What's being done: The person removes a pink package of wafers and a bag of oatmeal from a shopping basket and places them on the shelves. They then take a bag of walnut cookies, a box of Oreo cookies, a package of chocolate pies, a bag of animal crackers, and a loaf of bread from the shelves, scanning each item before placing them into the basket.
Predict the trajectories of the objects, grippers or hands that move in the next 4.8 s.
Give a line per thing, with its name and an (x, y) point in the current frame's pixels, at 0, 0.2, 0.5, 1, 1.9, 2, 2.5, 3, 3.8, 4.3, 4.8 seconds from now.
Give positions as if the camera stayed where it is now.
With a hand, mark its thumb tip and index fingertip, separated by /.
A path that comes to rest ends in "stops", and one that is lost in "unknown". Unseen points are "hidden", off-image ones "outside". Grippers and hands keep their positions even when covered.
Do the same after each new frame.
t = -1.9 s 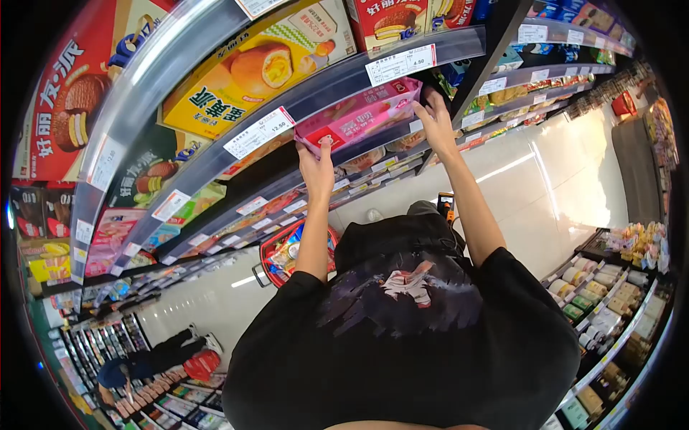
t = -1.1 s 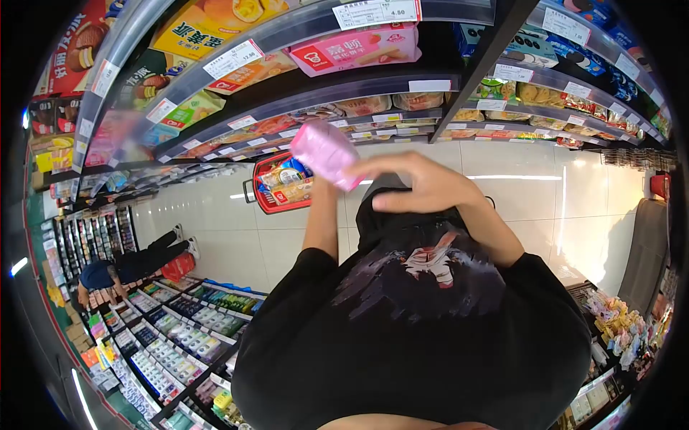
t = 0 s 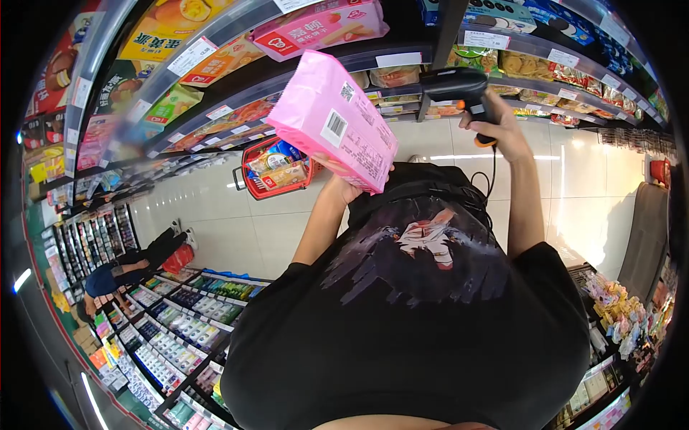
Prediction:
pink wafer package: (336, 121) (354, 114) (361, 114) (373, 105) (333, 117) (341, 118) (349, 150) (297, 184) (278, 177) (284, 176) (284, 176)
black and orange barcode scanner: (463, 92) (455, 100) (472, 124) (447, 143) (422, 140) (417, 147) hidden hidden (330, 219) (330, 219) (345, 224)
left hand: (363, 143)/(385, 149) (374, 138)/(393, 141) (373, 135)/(392, 139) (393, 133)/(410, 136) (330, 144)/(347, 142) (325, 145)/(343, 142) (306, 157)/(304, 160) (271, 192)/(271, 195) (265, 184)/(259, 178) (282, 218)/(284, 215) (298, 218)/(303, 218)
right hand: (472, 123)/(469, 94) (488, 136)/(467, 104) (486, 168)/(474, 105) (470, 183)/(459, 128) (428, 150)/(432, 146) (423, 154)/(428, 149) (362, 88)/(353, 109) (295, 168)/(301, 166) (278, 170)/(283, 166) (280, 197)/(288, 195) (334, 235)/(342, 235)

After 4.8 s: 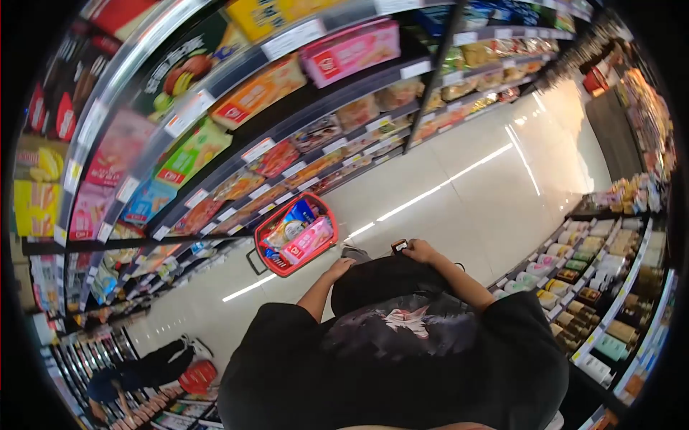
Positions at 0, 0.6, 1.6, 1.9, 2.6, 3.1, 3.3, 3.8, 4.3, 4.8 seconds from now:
black and orange barcode scanner: (402, 247) (443, 238) (490, 92) (490, 92) (474, 145) (466, 80) (507, 61) (546, 65) (535, 71) (520, 109)
blue Oreo box: hidden hidden (468, 18) (455, 21) (406, 73) (484, 114) (498, 117) (489, 98) (457, 116) (470, 127)
left hand: (354, 260)/(356, 261) (393, 221)/(396, 222) (432, 22)/(418, 23) (417, 22)/(406, 26) (400, 86)/(387, 83) (446, 90)/(462, 84) (485, 103)/(492, 106) (505, 115)/(473, 89) (454, 132)/(459, 101) (476, 142)/(483, 128)
right hand: (403, 253)/(409, 252) (442, 243)/(445, 243) (479, 22)/(487, 23) (477, 26)/(477, 24) (475, 143)/(475, 149) (488, 91)/(473, 86) (524, 79)/(502, 70) (536, 81)/(531, 72) (538, 92)/(530, 79) (535, 121)/(521, 105)

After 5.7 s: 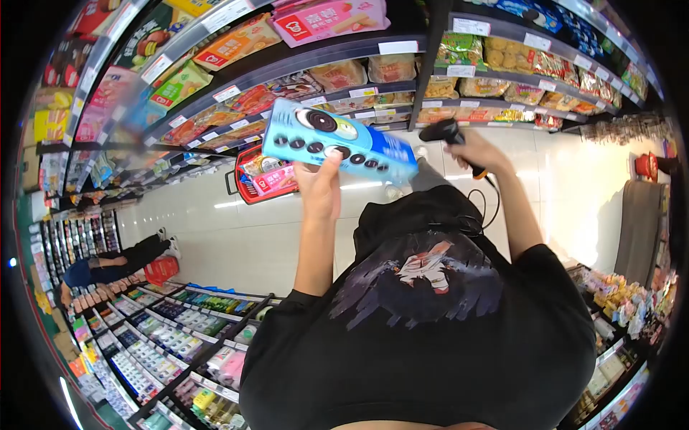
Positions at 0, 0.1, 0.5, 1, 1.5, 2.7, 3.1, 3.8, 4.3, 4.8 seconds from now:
black and orange barcode scanner: (448, 135) (439, 153) (364, 162) hidden hidden hidden hidden (279, 225) stops
blue Oreo box: (338, 143) (345, 162) (329, 192) (279, 208) (269, 203) (236, 195) (243, 182) stops
left hand: (335, 152)/(324, 133) (317, 153)/(334, 142) (305, 184)/(324, 176) (264, 202)/(280, 200) (258, 201)/(267, 202) (225, 192)/(230, 195) (230, 187)/(237, 188) (235, 215)/(238, 218) (281, 208)/(282, 208) (283, 174)/(285, 172)
right hand: (449, 153)/(454, 150) (443, 167)/(448, 162) (366, 169)/(374, 164) (270, 208)/(274, 205) (252, 200)/(260, 201) (225, 191)/(236, 193) (235, 178)/(242, 186) (291, 213)/(297, 217) (359, 280)/(359, 285) (357, 194)/(358, 199)

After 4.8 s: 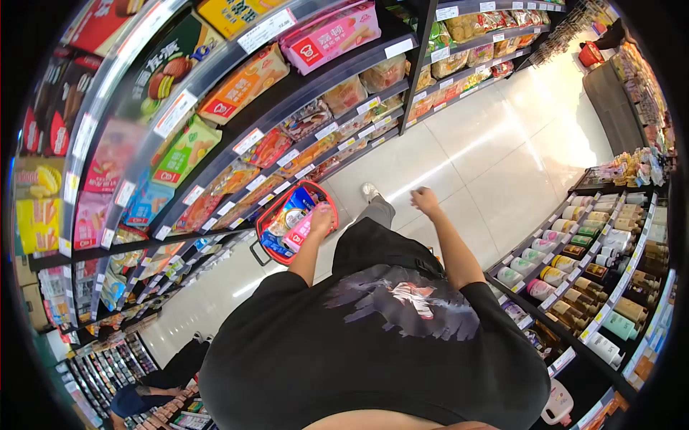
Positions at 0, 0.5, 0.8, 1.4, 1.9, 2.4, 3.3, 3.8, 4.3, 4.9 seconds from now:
black and orange barcode scanner: (342, 263) (342, 263) (342, 263) (342, 263) (342, 263) (342, 263) (414, 174) (391, 67) (433, 71) (436, 156)
brown and white chocolate pie bag: (307, 119) (307, 119) (307, 125) (310, 125) (319, 132) (329, 137) (326, 166) (315, 178) (299, 208) (277, 212)
left hand: (331, 208)/(331, 206) (294, 127)/(288, 126) (290, 120)/(280, 120) (307, 130)/(289, 125) (319, 150)/(306, 130) (308, 132)/(292, 120) (349, 142)/(381, 126) (320, 161)/(361, 135) (323, 156)/(323, 147) (288, 141)/(287, 140)
right hand: (411, 193)/(413, 198) (331, 127)/(335, 112) (318, 115)/(321, 103) (330, 125)/(324, 111) (350, 141)/(348, 131) (357, 141)/(347, 113) (419, 181)/(426, 183) (426, 92)/(419, 83) (447, 72)/(418, 80) (484, 159)/(458, 145)

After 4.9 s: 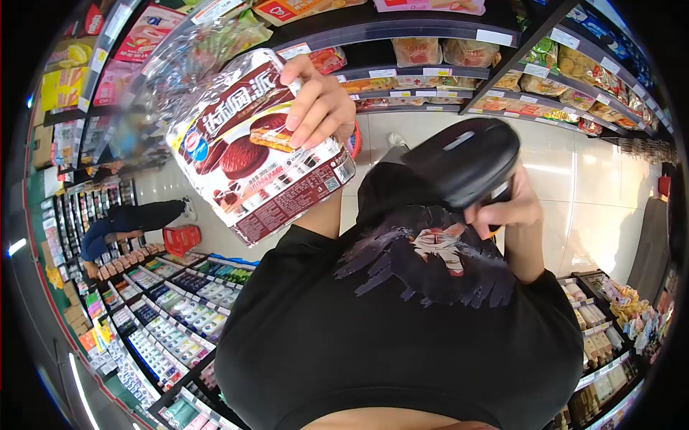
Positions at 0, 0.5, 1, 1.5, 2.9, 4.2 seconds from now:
black and orange barcode scanner: (465, 163) (413, 200) (399, 177) (416, 175) hidden hidden
brown and white chocolate pie bag: (258, 145) (247, 154) (238, 189) (316, 174) (318, 140) (322, 131)
left hand: (288, 84)/(284, 84) (262, 103)/(254, 100) (248, 143)/(247, 130) (278, 182)/(289, 183) (307, 144)/(296, 138) (311, 193)/(312, 194)
right hand: (486, 217)/(471, 182) (428, 258)/(415, 200) (397, 210)/(398, 193) (417, 184)/(424, 177) (313, 143)/(313, 149) (391, 227)/(392, 232)

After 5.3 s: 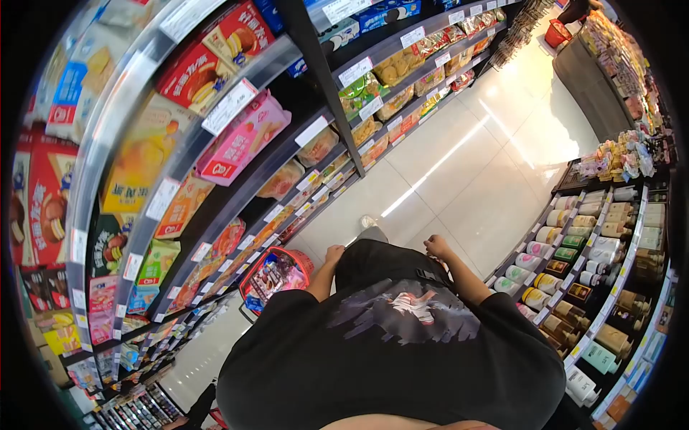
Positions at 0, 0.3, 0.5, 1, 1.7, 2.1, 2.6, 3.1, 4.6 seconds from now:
black and orange barcode scanner: hidden hidden hidden hidden hidden hidden (532, 24) hidden (512, 23)
left hand: (344, 246)/(343, 249) (353, 217)/(353, 220) (375, 196)/(374, 199) (432, 167)/(429, 171) (450, 130)/(448, 135) (486, 48)/(485, 52) outside outside outside
right hand: (424, 243)/(427, 246) (428, 217)/(430, 221) (440, 198)/(441, 203) (488, 160)/(488, 164) (509, 130)/(510, 132) (503, 72)/(502, 73) (508, 0)/outside outside (526, 22)/(518, 22)

